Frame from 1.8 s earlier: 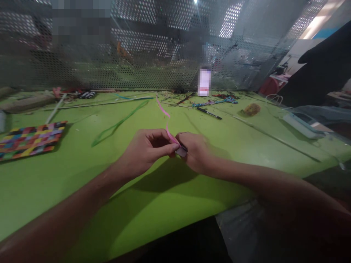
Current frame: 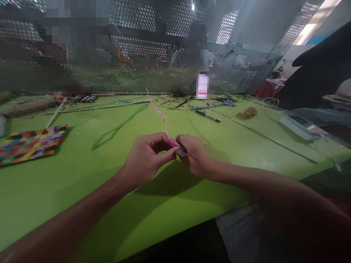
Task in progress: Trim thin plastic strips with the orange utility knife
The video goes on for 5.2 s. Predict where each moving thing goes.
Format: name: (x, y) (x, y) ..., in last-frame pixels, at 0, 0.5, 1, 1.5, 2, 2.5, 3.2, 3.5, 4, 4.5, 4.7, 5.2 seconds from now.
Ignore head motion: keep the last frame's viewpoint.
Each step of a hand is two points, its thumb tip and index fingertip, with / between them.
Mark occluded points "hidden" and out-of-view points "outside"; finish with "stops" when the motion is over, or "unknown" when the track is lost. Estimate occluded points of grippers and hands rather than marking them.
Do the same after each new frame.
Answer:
pink plastic strip: (166, 127) (158, 128) (161, 129) (166, 133) (175, 137) (179, 143) (187, 140) (189, 151) (188, 202) (186, 185) (192, 161) (188, 138)
orange utility knife: (184, 150) (185, 146) (183, 147) (184, 145) (182, 128) (198, 109) (212, 79) (220, 74) (234, 79) (240, 101) (240, 105) (242, 117)
left hand: (184, 152)/(180, 150) (172, 139)/(168, 140) (172, 144)/(172, 146) (175, 153)/(173, 157) (181, 171)/(178, 173) (179, 183)/(178, 183) (172, 215)/(171, 217) (154, 259)/(158, 242) (142, 262)/(139, 262) (156, 229)/(160, 235) (168, 189)/(171, 196) (172, 144)/(166, 154)
right hand: (175, 149)/(181, 154) (173, 143)/(169, 144) (176, 145)/(177, 147) (178, 143)/(179, 145) (177, 131)/(180, 129) (186, 108)/(183, 105) (202, 68)/(206, 76) (209, 73)/(211, 80) (224, 82)/(230, 82) (224, 102)/(226, 107) unknown

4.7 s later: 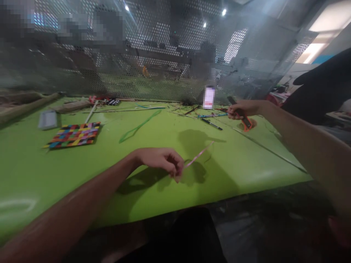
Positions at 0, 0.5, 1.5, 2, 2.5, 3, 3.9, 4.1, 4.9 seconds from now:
pink plastic strip: (196, 157) (193, 140) (192, 136) (184, 108) (169, 125) (171, 125) (173, 129) (173, 129) (172, 131)
orange utility knife: (239, 117) (240, 127) (241, 152) (191, 120) (187, 138) (184, 144) stops
left hand: (176, 176)/(178, 181) (181, 145)/(175, 152) (183, 145)/(180, 142) (180, 137)/(178, 137) (178, 134)/(174, 136) (183, 138)/(179, 139) (183, 141)/(181, 141) (184, 141)/(181, 141) (184, 143)/(182, 143)

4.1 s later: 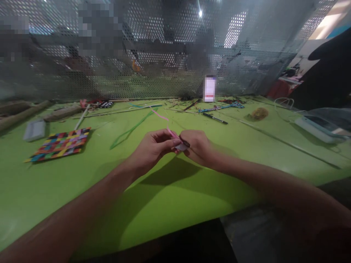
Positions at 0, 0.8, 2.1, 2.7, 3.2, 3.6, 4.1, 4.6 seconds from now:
orange utility knife: (185, 145) (186, 144) (185, 144) (184, 145) (184, 145) (184, 144) (194, 133) (189, 141)
right hand: (180, 143)/(185, 149) (180, 143)/(182, 150) (179, 144)/(178, 150) (179, 144)/(179, 151) (178, 144)/(180, 151) (178, 144)/(180, 152) (183, 133)/(177, 134) (179, 138)/(178, 139)

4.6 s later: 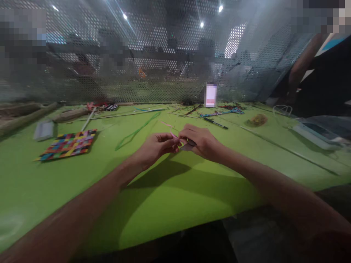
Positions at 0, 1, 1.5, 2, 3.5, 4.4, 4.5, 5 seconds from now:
pink plastic strip: (172, 132) (179, 130) (189, 136) (206, 150) (196, 166) (173, 130) (171, 128) (173, 131)
orange utility knife: (191, 144) (195, 122) (220, 103) (241, 88) (283, 114) (198, 123) (192, 136) (187, 148)
left hand: (181, 140)/(179, 143) (192, 172)/(188, 172) (196, 186)/(193, 184) (190, 210)/(187, 202) (174, 201)/(172, 195) (181, 141)/(179, 144) (180, 139)/(179, 143) (185, 143)/(185, 146)
right hand: (181, 141)/(180, 142) (185, 119)/(184, 121) unknown

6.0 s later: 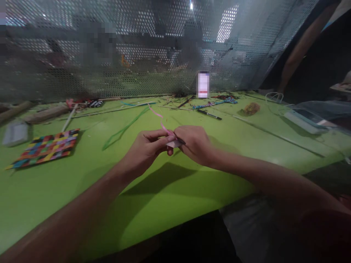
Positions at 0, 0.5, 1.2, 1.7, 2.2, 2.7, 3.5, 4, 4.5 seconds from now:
pink plastic strip: (163, 125) (160, 126) (163, 124) (163, 123) (164, 125) (180, 141) (190, 154) (199, 167) (190, 175)
orange utility knife: (179, 142) (178, 141) (180, 139) (189, 136) (188, 139) (186, 126) (202, 86) (233, 80) (266, 75)
left hand: (176, 138)/(177, 141) (178, 140)/(176, 140) (176, 137)/(175, 138) (173, 131)/(173, 136) (174, 134)/(173, 139) (188, 163)/(185, 165) (190, 196)/(188, 192) (181, 235)/(181, 212) (174, 221)/(172, 209)
right hand: (174, 139)/(178, 144) (174, 138)/(177, 143) (176, 139)/(181, 144) (176, 131)/(172, 134) (177, 133)/(174, 137) (180, 127)/(181, 128) (183, 90)/(186, 85) unknown

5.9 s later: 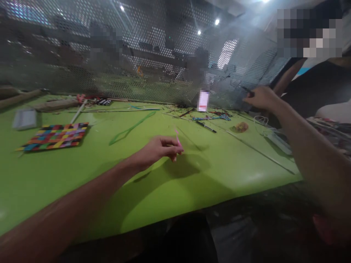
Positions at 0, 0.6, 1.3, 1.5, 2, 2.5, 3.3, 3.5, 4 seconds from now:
pink plastic strip: (178, 140) (172, 131) (174, 134) (173, 134) (174, 133) (174, 134) (173, 134) (172, 133) (170, 133)
orange utility knife: hidden (189, 139) (183, 147) stops
left hand: (185, 154)/(182, 156) (181, 139)/(180, 142) (179, 143)/(181, 144) stops

